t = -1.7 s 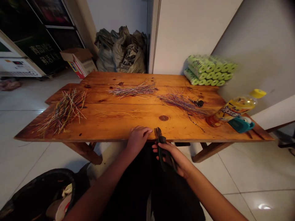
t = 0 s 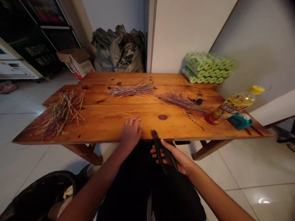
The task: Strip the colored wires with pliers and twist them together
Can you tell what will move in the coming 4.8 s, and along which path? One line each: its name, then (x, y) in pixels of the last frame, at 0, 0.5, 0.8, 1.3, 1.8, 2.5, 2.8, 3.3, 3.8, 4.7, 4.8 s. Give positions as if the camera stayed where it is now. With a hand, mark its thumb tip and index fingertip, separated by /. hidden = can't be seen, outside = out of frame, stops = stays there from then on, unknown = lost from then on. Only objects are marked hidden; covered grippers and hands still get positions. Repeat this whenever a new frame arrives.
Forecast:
dark green-handled pliers: (159, 147) (184, 160) (183, 159) (180, 159) (178, 156) (173, 136) (159, 143) (176, 168) (175, 167) (172, 164) (173, 163)
thin copper-colored wire: (140, 121) (170, 140) (167, 139) (167, 140) (166, 139) (149, 126) (139, 123) hidden hidden hidden hidden
left hand: (141, 125)/(141, 120) (169, 139)/(170, 132) (164, 140)/(164, 141) (166, 138)/(164, 140) (164, 138)/(164, 140) (150, 126)/(150, 127) (140, 122)/(142, 119) (168, 112)/(168, 111) (174, 112)/(174, 113) (167, 96)/(170, 97) (168, 95)/(170, 96)
right hand: (161, 139)/(154, 147) (186, 153)/(178, 158) (181, 151)/(176, 157) (178, 150)/(173, 156) (175, 148)/(172, 156) (170, 131)/(168, 139) (160, 138)/(154, 145) (177, 166)/(169, 169) (176, 165)/(168, 168) stops

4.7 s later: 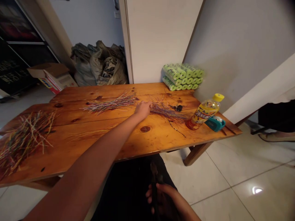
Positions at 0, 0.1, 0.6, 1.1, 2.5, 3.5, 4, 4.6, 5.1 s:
dark green-handled pliers: (156, 183) (157, 182) (158, 181) (158, 181) (159, 181) (153, 162) (152, 160) (151, 156) (151, 153)
thin red wire: hidden hidden hidden (154, 100) (121, 144) (122, 150) (120, 150) (138, 141) (140, 137)
left hand: (148, 107)/(151, 108) (149, 106)/(151, 107) (149, 108)/(150, 110) (151, 102)/(151, 102) (121, 146)/(119, 146) (118, 153)/(118, 153) (116, 152)/(117, 153) (120, 163)/(112, 157) (169, 178)/(157, 154)
right hand: (158, 184)/(150, 188) (158, 185)/(151, 188) (158, 183)/(152, 187) (157, 184)/(152, 187) (159, 181)/(152, 182) (152, 155)/(146, 162) (151, 150)/(146, 159) (149, 146)/(147, 156) (149, 144)/(148, 155)

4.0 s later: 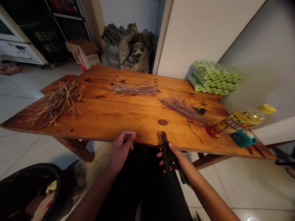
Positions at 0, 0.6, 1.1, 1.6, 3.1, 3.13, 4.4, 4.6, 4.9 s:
dark green-handled pliers: (168, 152) (167, 149) (168, 146) (168, 143) (171, 144) (171, 144) (173, 143) (175, 143) (177, 143)
thin red wire: (139, 134) (157, 130) (160, 128) (160, 127) (160, 131) (160, 131) (155, 131) (155, 131) (161, 136)
left hand: (135, 135)/(135, 135) (139, 145)/(133, 138) (184, 175)/(173, 149) (184, 171)/(175, 146) (158, 132)/(158, 137) (158, 132)/(158, 137) (186, 174)/(177, 147) (183, 166)/(178, 151) (163, 145)/(162, 138)
right hand: (169, 143)/(161, 150) (168, 139)/(162, 148) (168, 137)/(164, 147) (167, 136)/(164, 145) (168, 140)/(167, 145) (168, 140)/(167, 145) (167, 140)/(169, 148) (170, 139)/(170, 148) (173, 139)/(171, 145)

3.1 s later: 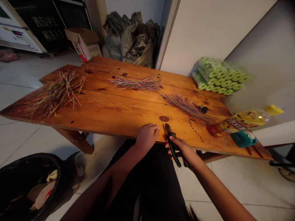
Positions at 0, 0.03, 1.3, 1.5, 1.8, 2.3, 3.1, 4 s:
dark green-handled pliers: (172, 141) (172, 141) (174, 139) (176, 140) (178, 140) (182, 142) (178, 128) (173, 127)
thin red wire: (162, 127) (162, 127) (156, 127) (156, 127) (162, 132) (166, 130) (164, 128) (158, 135)
left hand: (160, 128)/(159, 133) (160, 128)/(158, 133) (185, 171)/(178, 144) (183, 162)/(179, 147) (164, 141)/(164, 134) (161, 135)/(162, 136) (152, 138)/(163, 135) (156, 146)/(161, 147)
right hand: (169, 136)/(168, 141) (169, 137)/(168, 141) (169, 136)/(170, 144) (171, 136)/(171, 144) (174, 135)/(171, 141) (178, 138)/(176, 143) (174, 128)/(173, 127) (171, 131)/(172, 130)

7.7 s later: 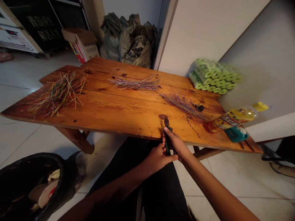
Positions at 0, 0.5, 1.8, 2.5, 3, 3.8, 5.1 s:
dark green-handled pliers: (168, 134) (175, 137) (180, 150) (164, 143) (163, 144) (161, 136) (161, 135)
thin red wire: (163, 119) (167, 130) (153, 126) (156, 126) (154, 127) (156, 120) (154, 119)
left hand: (177, 157)/(174, 149) (170, 140)/(166, 142) (150, 127)/(151, 126) (154, 126)/(155, 125) (152, 127)/(153, 127) (172, 162)/(168, 149) (154, 120)/(156, 115)
right hand: (164, 127)/(163, 136) (169, 130)/(169, 139) (176, 148)/(171, 147) (158, 140)/(157, 146) (157, 140)/(157, 147) (156, 131)/(156, 141) (158, 129)/(155, 138)

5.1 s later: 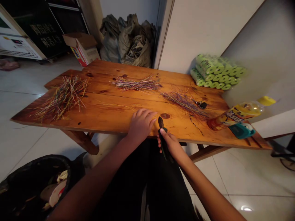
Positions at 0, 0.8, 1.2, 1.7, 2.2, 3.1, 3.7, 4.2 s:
dark green-handled pliers: (163, 134) (180, 134) (183, 142) (185, 147) (173, 142) (172, 140) stops
thin red wire: (156, 118) (156, 117) (161, 117) (163, 117) (164, 123) stops
left hand: (156, 119)/(157, 114) (156, 119)/(156, 118) (158, 117)/(157, 119) (157, 119)/(157, 121) (163, 119)/(161, 119) (165, 122)/(162, 124) (161, 122)/(160, 124) (172, 162)/(163, 144)
right hand: (160, 128)/(158, 137) (181, 126)/(173, 133) (183, 134)/(175, 141) (186, 138)/(178, 144) (166, 139)/(166, 144) (165, 135)/(167, 145) (164, 136)/(166, 145) (163, 135)/(166, 145)

